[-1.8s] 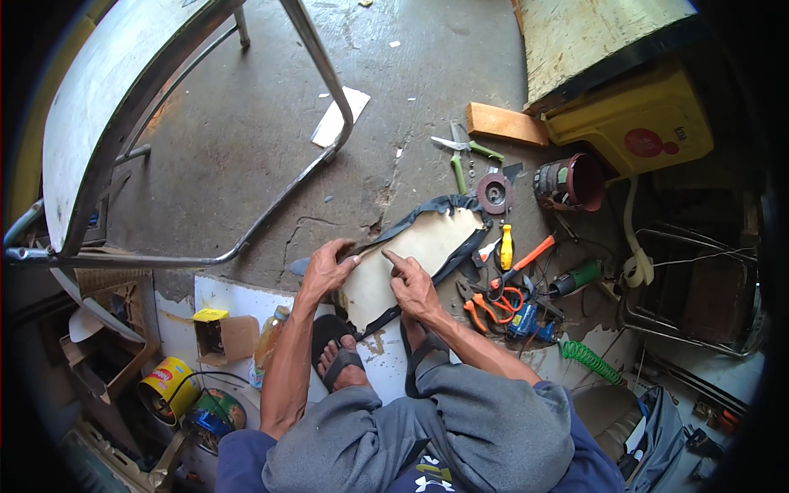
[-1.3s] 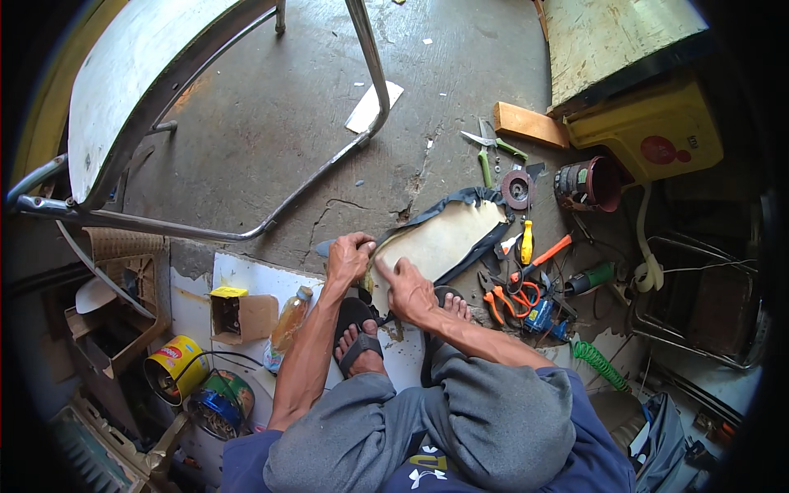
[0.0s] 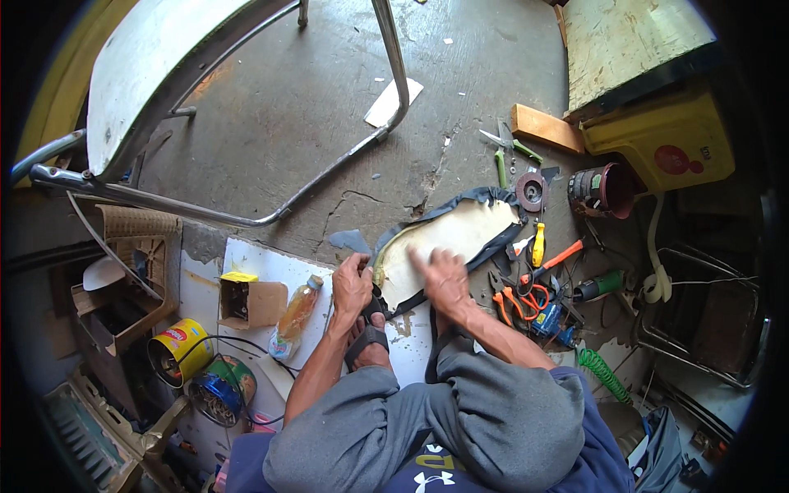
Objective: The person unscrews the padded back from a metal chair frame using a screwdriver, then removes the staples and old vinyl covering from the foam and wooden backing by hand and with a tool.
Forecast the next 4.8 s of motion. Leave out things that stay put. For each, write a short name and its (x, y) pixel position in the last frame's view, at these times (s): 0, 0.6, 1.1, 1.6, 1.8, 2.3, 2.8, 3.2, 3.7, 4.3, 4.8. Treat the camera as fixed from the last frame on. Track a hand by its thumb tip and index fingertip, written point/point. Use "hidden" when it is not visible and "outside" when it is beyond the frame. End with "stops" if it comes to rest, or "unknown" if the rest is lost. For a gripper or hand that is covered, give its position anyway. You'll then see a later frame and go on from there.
plastic bottle of amber liquid: (295, 319) (311, 314) (299, 325) (291, 337) stops
left hand: (369, 266)/(368, 261) (328, 316)/(301, 306) (316, 323)/(291, 323) (373, 254)/(365, 244) (369, 257)/(364, 251) (365, 256)/(368, 250) (366, 254)/(369, 251) (293, 277)/(293, 268) (317, 307)/(319, 299) (312, 294)/(314, 285) (415, 221)/(413, 212)
right hand: (430, 274)/(412, 248) (351, 304)/(333, 270) (365, 298)/(342, 278) (409, 254)/(413, 222) (394, 260)/(396, 228) (382, 289)/(371, 253) (383, 309)/(366, 285) (357, 295)/(351, 267) (369, 270)/(350, 265) (375, 275)/(365, 251) (428, 250)/(430, 228)

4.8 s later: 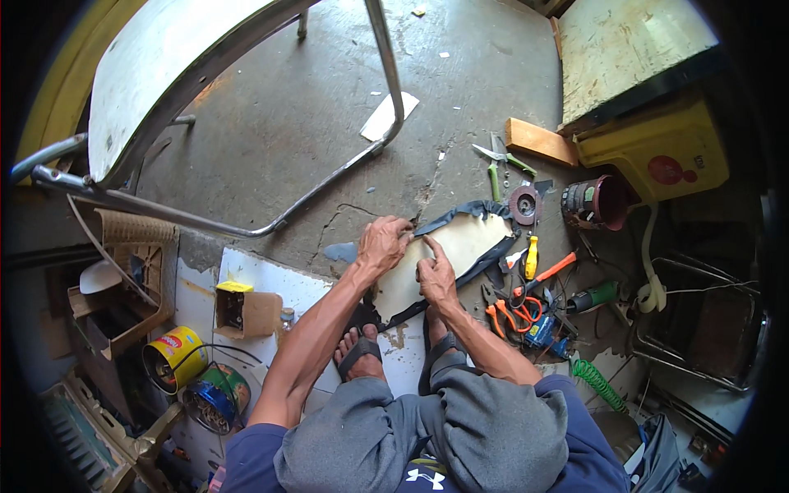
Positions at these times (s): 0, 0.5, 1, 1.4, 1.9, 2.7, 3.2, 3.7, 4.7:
left hand: (409, 235)/(407, 225) (402, 225)/(398, 228) (399, 213)/(404, 227) (364, 264)/(351, 256) (362, 284)/(358, 279) (345, 283)/(347, 278) (317, 329)/(314, 320) (360, 293)/(357, 290) (292, 357)/(279, 349)
right hand: (422, 263)/(424, 241) (406, 266)/(412, 228) (384, 290)/(375, 257) (427, 285)/(428, 246) (402, 310)/(381, 286) (384, 303)/(373, 290) (351, 280)/(342, 272) (379, 297)/(366, 285) (322, 314)/(315, 289)

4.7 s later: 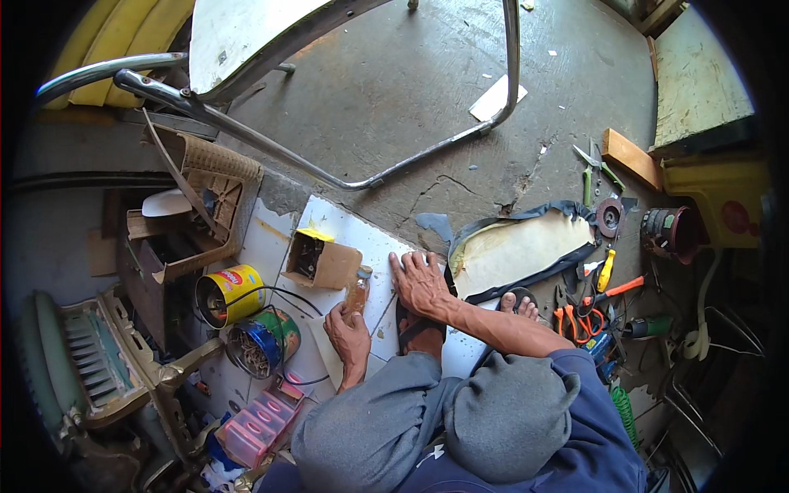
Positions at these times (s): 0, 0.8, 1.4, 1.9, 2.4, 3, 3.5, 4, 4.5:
padded chair back with black vinyl cover: (520, 250) (520, 250) (512, 250) (521, 222) (495, 253) (489, 251) (486, 257) (484, 261) (457, 255)
left hand: (355, 316)/(343, 305) (430, 251)/(427, 245) (446, 261)/(442, 245) (438, 178)/(437, 163) (445, 227)/(482, 235) (441, 228)/(471, 227) (460, 258)/(471, 244) (473, 267)/(477, 243) (445, 262)/(446, 236)
right hand: (397, 280)/(396, 254) (451, 304)/(440, 283) (550, 268)/(565, 268) (579, 239)/(594, 222) (553, 243)/(559, 221) (543, 248)/(550, 223) (537, 252)/(546, 228) (533, 250)/(542, 229) (597, 275)/(609, 266)

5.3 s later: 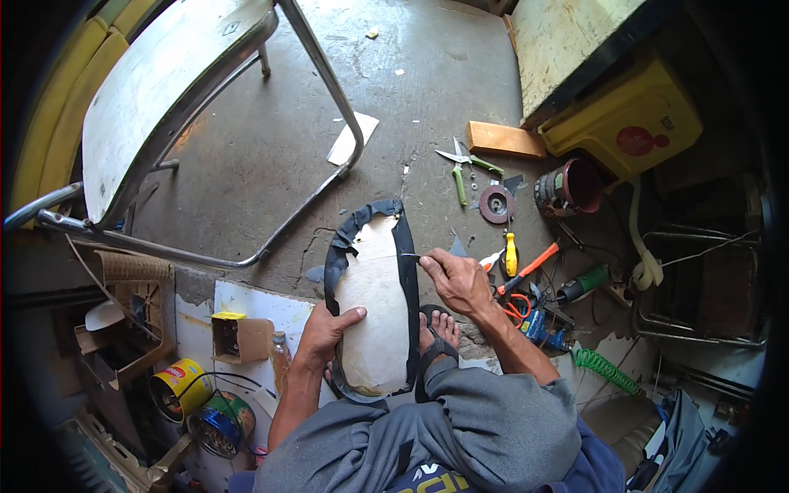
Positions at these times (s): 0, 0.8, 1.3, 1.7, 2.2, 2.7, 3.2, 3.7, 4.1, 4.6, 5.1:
padded chair back with black vinyl cover: (374, 303) (376, 310) (375, 309) (375, 310) (376, 314) (381, 318) (382, 314) (387, 319) (383, 317) (368, 325) (363, 327)
small thin metal prying tool: (419, 256) (429, 260) (422, 223) (418, 226) (424, 241) (423, 238) (426, 230) (430, 227) (432, 225) (405, 242) (393, 244)
left hand: (366, 313)/(362, 296) (366, 326)/(363, 300) (368, 327)/(362, 296) (368, 327)/(364, 303) (367, 333)/(367, 308) (371, 341)/(370, 310) (372, 335)/(373, 312) (377, 342)/(375, 317) (376, 337)/(373, 316) (329, 284)/(350, 239) (365, 273)/(374, 252)
right hand: (424, 260)/(427, 260) (428, 245)/(435, 274) (426, 225)/(427, 220) (421, 229)/(426, 227) (425, 231)/(421, 248) (424, 233)/(428, 257) (432, 231)/(432, 226) (422, 231)/(437, 240) (440, 228)/(443, 222) (412, 245)/(410, 236) (399, 248)/(401, 237)

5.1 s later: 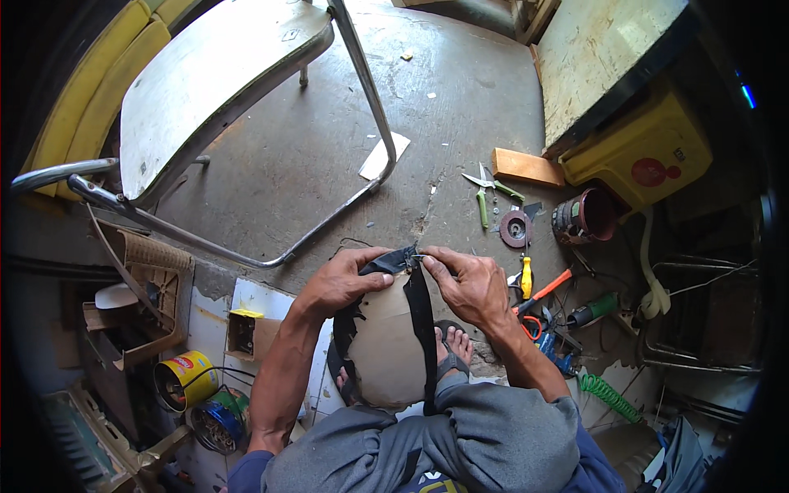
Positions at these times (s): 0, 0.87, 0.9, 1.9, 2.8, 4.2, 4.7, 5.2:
small thin metal prying tool: (422, 256) (415, 268) (414, 268) (403, 269) (401, 271) (412, 287) (415, 302) (417, 315)
left hand: (394, 281)/(402, 263) (400, 293)/(411, 272) (401, 293)/(412, 271) (383, 283)/(388, 266) (385, 287)/(389, 271) (366, 262)/(374, 284) (382, 272)/(378, 281) (369, 283)/(369, 267)
right hand: (427, 261)/(429, 251) (419, 269)/(423, 269) (419, 270)/(424, 271) (413, 271)/(428, 265) (405, 266)/(425, 267) (402, 293)/(418, 288) (439, 270)/(442, 285) (419, 320)/(425, 312)

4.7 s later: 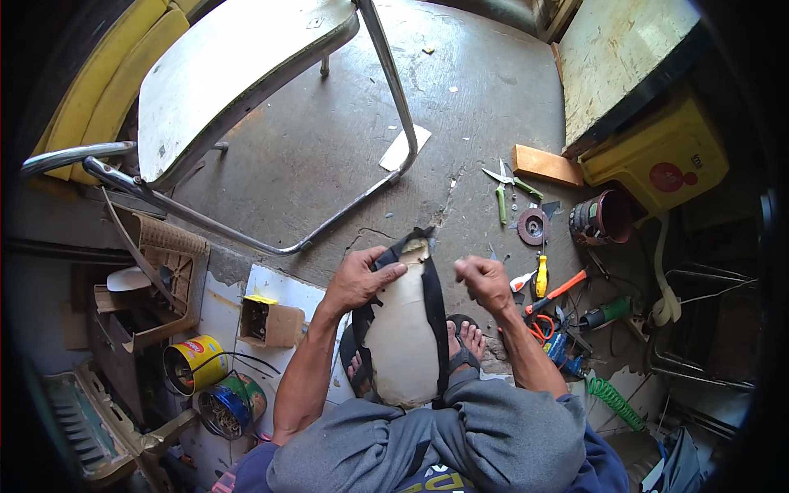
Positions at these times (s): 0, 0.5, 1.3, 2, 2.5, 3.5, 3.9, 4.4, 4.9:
padded chair back with black vinyl cover: (401, 323) (394, 322) (394, 321) (393, 323) (396, 323) (396, 322) (402, 305) (398, 286) (391, 282)
small thin metal prying tool: (431, 294) (432, 308) (445, 320) (431, 324) (444, 324) (439, 304) (446, 291) (435, 291) (443, 303)
left hand: (400, 263)/(395, 272) (386, 273)/(387, 258) (387, 271)/(389, 256) (370, 271)/(381, 268) (361, 254)/(379, 259) (359, 279)/(351, 279) (386, 309)/(385, 295) (386, 303)/(380, 284) (372, 295)/(370, 275)
right hand: (457, 263)/(458, 279) (434, 313)/(440, 305) (441, 303)/(453, 316) (434, 333)/(438, 326) (432, 332)/(448, 336) (426, 311)/(434, 311) (434, 295)/(439, 293) (430, 298)/(438, 291) (447, 307)/(452, 301)

